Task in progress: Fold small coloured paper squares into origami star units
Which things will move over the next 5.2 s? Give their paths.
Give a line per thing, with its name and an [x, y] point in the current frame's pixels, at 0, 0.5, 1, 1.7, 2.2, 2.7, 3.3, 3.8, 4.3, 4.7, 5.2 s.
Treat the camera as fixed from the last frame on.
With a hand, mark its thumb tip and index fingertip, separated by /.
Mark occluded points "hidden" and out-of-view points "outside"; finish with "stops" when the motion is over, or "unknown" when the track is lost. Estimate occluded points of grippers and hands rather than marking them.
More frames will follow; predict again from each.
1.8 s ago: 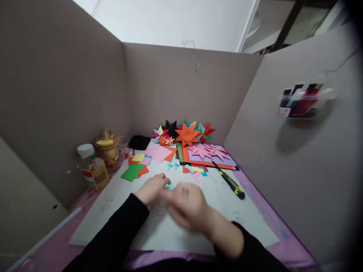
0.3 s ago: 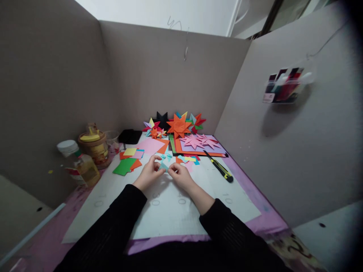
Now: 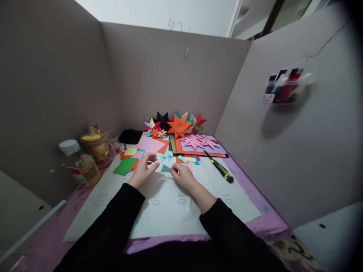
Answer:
light blue folded paper unit: [166, 169] [168, 172] [168, 170] [170, 162] [171, 163] [169, 164] [170, 166] [169, 173] [167, 169] [164, 162] [165, 163]
left hand: [158, 163]/[157, 158] [163, 171]/[167, 170] [163, 168]/[166, 167] [166, 168]/[164, 168] [167, 165]/[162, 163] [168, 169]/[165, 163] [165, 169]/[164, 162] [167, 171]/[166, 166] [167, 171]/[166, 163] [163, 165]/[159, 157] [164, 165]/[161, 160]
right hand: [173, 170]/[172, 173] [174, 167]/[174, 164] [173, 169]/[169, 168] [171, 167]/[173, 167] [173, 164]/[179, 162] [170, 168]/[174, 162] [172, 169]/[175, 162] [171, 169]/[174, 163] stops

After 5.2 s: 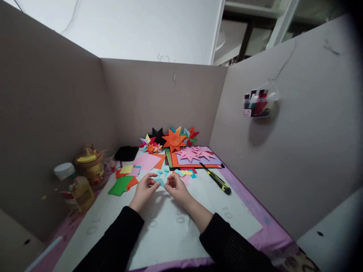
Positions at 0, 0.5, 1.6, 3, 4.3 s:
left hand: [161, 182]/[157, 177] [161, 185]/[162, 180] [163, 187]/[163, 184] [158, 185]/[161, 181] [163, 187]/[166, 182]

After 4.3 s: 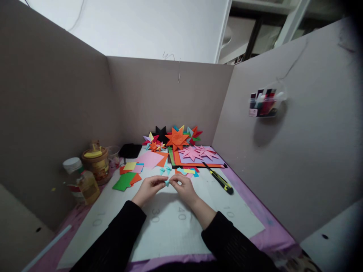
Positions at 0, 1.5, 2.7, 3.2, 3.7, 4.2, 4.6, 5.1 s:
left hand: [166, 184]/[168, 179] [168, 185]/[167, 185] [164, 185]/[166, 184] [166, 186]/[168, 185] [167, 186]/[168, 189] [166, 182]/[166, 183] [166, 183]/[167, 185] [164, 180]/[164, 183]
right hand: [171, 181]/[169, 183] [170, 183]/[169, 187] [169, 183]/[168, 186] [169, 183]/[169, 187] [170, 185]/[169, 188] [169, 184]/[169, 181] [170, 182]/[168, 184] [172, 178]/[172, 172]

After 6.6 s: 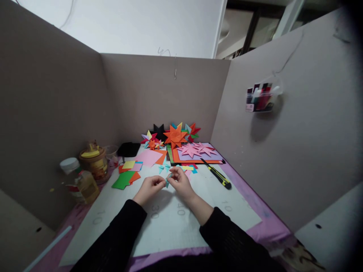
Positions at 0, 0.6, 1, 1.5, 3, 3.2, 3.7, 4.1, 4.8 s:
light blue folded paper unit: [167, 182] [166, 176] [165, 175] [164, 182] [164, 180] [164, 180] [164, 182] hidden hidden
left hand: [166, 182]/[166, 186] [163, 178]/[163, 182] [163, 177]/[162, 182] [163, 181]/[164, 184] [161, 177]/[162, 179] [162, 179]/[162, 183] [161, 180]/[160, 185] [133, 175]/[135, 178] [143, 184]/[145, 185]
right hand: [169, 179]/[171, 171] [164, 181]/[169, 181] [166, 180]/[170, 183] [166, 182]/[164, 181] [167, 180]/[169, 182] stops

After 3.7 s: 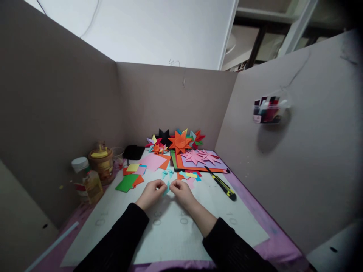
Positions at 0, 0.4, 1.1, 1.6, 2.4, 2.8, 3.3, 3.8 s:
light blue folded paper unit: [168, 187] hidden hidden hidden hidden hidden [158, 173] [158, 173]
stack of small coloured paper squares: [134, 168] [134, 168] [134, 168] [129, 169] [139, 172] [148, 175] [157, 189] [132, 175]
small pink paper square: hidden hidden hidden hidden [145, 184] [154, 195] [154, 195] [161, 209]
left hand: [165, 185]/[164, 190] [138, 178]/[139, 181] [146, 188]/[148, 189] [151, 190]/[153, 190] [140, 170]/[141, 168] [149, 174]/[148, 173] [159, 190]/[159, 183] [137, 173]/[129, 165]

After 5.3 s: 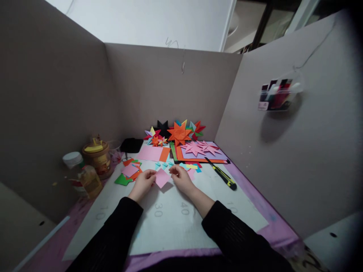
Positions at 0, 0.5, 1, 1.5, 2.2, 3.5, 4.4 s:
left hand: [158, 177]/[158, 174] [158, 176]/[159, 174] [160, 177]/[162, 175] [165, 178]/[164, 181] [167, 178]/[163, 182] [162, 174]/[158, 176] [161, 174]/[156, 178]
right hand: [174, 176]/[170, 171] [170, 181]/[165, 182] [168, 176]/[170, 177] [169, 175]/[171, 176] [171, 174]/[173, 175] [169, 174]/[170, 176] [169, 175]/[170, 177]

